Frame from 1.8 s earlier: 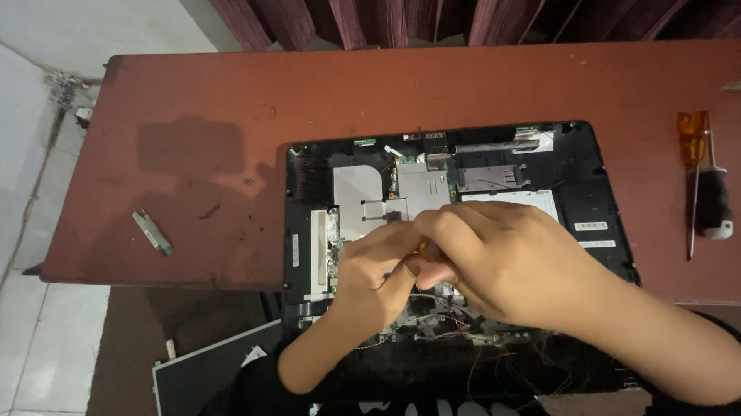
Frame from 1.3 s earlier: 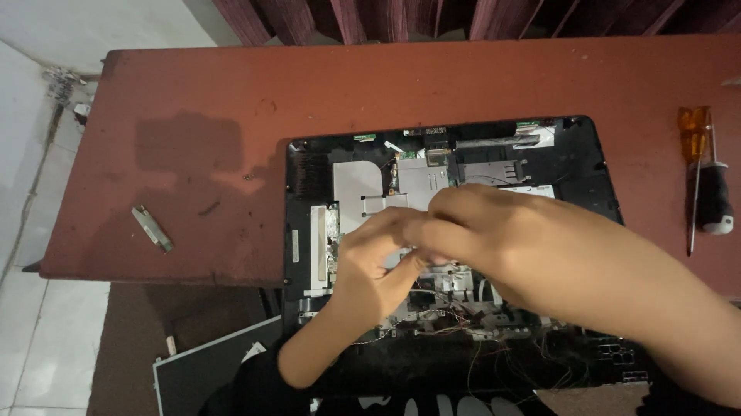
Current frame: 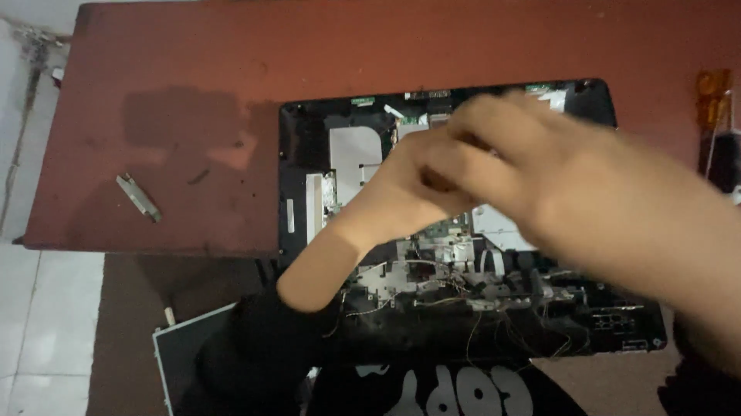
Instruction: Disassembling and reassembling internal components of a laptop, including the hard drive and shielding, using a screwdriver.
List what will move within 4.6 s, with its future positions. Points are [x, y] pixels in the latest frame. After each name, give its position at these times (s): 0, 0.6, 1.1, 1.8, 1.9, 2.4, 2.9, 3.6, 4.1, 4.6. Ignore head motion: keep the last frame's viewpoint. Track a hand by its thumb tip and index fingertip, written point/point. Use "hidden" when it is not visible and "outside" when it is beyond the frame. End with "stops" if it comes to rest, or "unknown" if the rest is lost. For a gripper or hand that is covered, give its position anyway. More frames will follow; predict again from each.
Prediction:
orange-handled screwdriver: [438, 179] [433, 135] [431, 161] [427, 200] [426, 208] [424, 206] [422, 203] [425, 177] [422, 169] [321, 47]
left hand: [491, 185]/[471, 191] [475, 159]/[439, 164] [480, 171]/[472, 168] [477, 211]/[462, 202] [477, 254]/[431, 230] [480, 196]/[466, 170] [471, 206]/[447, 197] [470, 199]/[432, 191] [440, 165]/[441, 181] outside
right hand: [526, 179]/[440, 157] [494, 143]/[431, 113] [425, 151]/[500, 149] [435, 212]/[466, 188] [487, 208]/[454, 204] [433, 194]/[486, 228] [500, 180]/[434, 193] [509, 176]/[445, 167] [378, 202]/[440, 136] outside

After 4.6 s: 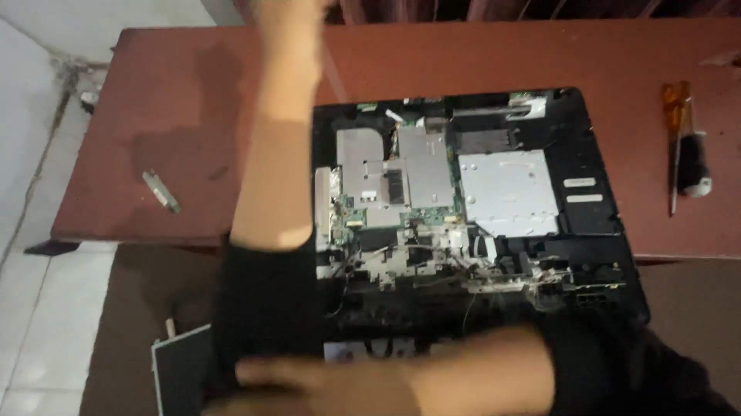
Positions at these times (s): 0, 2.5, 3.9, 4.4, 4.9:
orange-handled screwdriver: [328, 64] hidden [494, 185] [487, 162] hidden
narrow circuit board strip: [161, 192] [183, 226] [338, 217] stops
opened black laptop chassis: [463, 210] [463, 210] [460, 212] [453, 194] [424, 195]
left hand: outside [184, 247]/[172, 241] [313, 260]/[286, 225] [294, 294]/[299, 276] [268, 297]/[270, 278]

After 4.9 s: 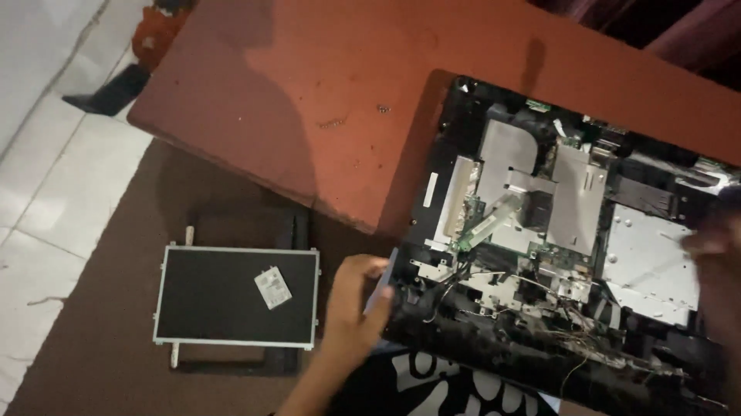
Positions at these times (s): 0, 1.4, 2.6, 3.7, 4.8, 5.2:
orange-handled screwdriver: hidden [677, 219] outside outside outside outside
narrow circuit board strip: [489, 224] [489, 224] [524, 294] [517, 302] [495, 302] [488, 301]
left hand: [388, 290]/[388, 266] [453, 277]/[454, 261] [493, 278]/[509, 281] [516, 305]/[523, 299] [584, 362]/[577, 331] [573, 344]/[565, 346]

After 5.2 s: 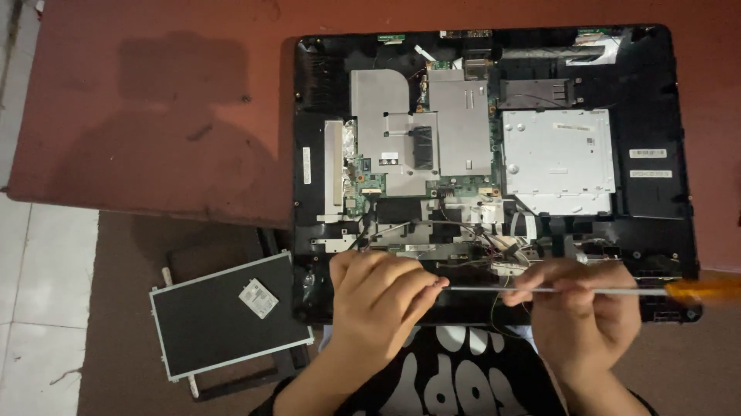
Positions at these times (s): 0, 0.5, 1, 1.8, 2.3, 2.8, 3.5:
orange-handled screwdriver: [643, 291] [636, 331] [612, 315] [527, 242] [514, 250] [465, 294] [435, 286]
left hand: [444, 278]/[428, 284] [435, 282]/[424, 286] [427, 280]/[410, 267] [454, 334]/[447, 300] [428, 333]/[431, 315] [416, 274]/[399, 273] [415, 276]/[402, 263]
right hand: [575, 292]/[559, 283] [560, 318]/[535, 327] [525, 295]/[497, 291] [445, 255]/[432, 256] [439, 256]/[423, 258] [402, 270]/[396, 262] [401, 260]/[407, 266]

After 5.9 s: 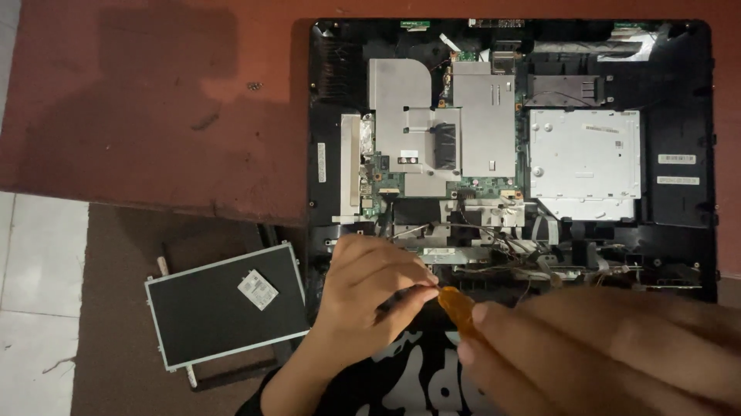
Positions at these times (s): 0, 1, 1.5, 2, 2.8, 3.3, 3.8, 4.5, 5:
orange-handled screwdriver: [456, 310] [470, 307] [321, 106] [325, 107] [616, 226] [641, 259] [649, 264] [656, 269] [662, 273]
left hand: [438, 286]/[427, 288] [399, 285]/[405, 271] [276, 236]/[299, 236] [272, 232]/[291, 231] [406, 243]/[404, 223] [445, 255]/[447, 244] [452, 254]/[459, 246] [458, 230]/[465, 221] [478, 267]/[491, 258]
right hand: outside/[499, 320] [474, 341]/[449, 279] [353, 120]/[366, 80] [364, 113]/[381, 85] [697, 229]/[691, 214] outside/[716, 242] outside/[715, 251] unknown

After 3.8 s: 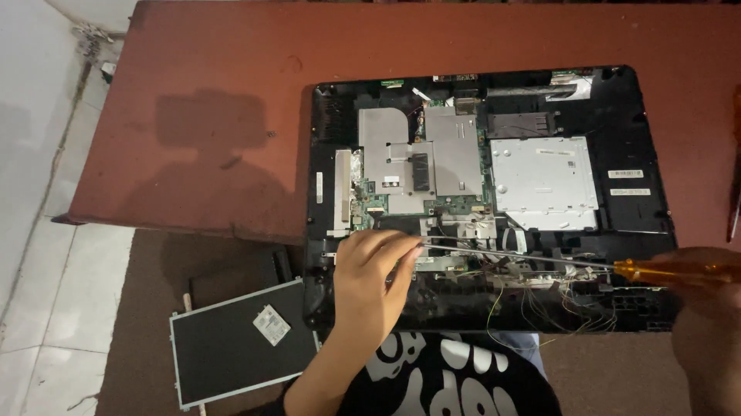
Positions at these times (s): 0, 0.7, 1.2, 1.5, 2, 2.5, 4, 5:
orange-handled screwdriver: [611, 267] [614, 269] [616, 270] [591, 266] [585, 265] [592, 271] [618, 277] [613, 275]
left hand: [417, 250]/[420, 241] [419, 228]/[424, 221] [453, 273]/[463, 263] [449, 271]/[466, 269] [449, 262]/[464, 261] [462, 270]/[460, 259] [462, 259]/[467, 256] [464, 262]/[469, 256]

